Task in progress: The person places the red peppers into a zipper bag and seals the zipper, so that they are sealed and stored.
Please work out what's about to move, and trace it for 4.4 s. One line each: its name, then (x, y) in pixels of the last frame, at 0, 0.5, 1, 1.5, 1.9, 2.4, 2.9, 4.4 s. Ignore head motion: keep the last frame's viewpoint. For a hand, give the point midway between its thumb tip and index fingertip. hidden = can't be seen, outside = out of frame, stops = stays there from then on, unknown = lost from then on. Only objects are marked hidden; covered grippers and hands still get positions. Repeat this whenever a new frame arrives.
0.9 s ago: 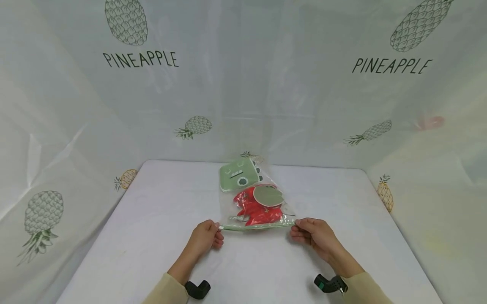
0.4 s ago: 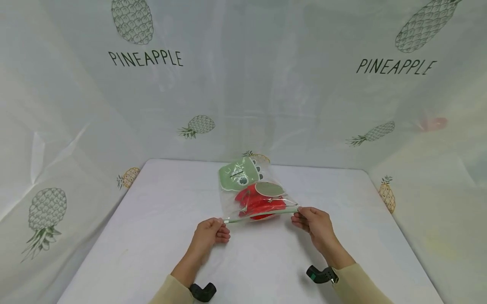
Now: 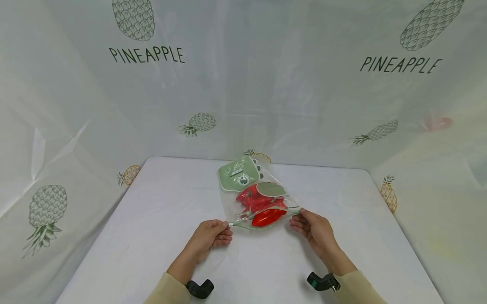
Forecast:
left hand: (230, 229) (232, 229) (231, 232) (231, 234) (230, 234) (232, 233) (231, 231) (218, 226)
right hand: (300, 214) (265, 234) (235, 231) (231, 230) (232, 231) (235, 231) (238, 229) (263, 226)

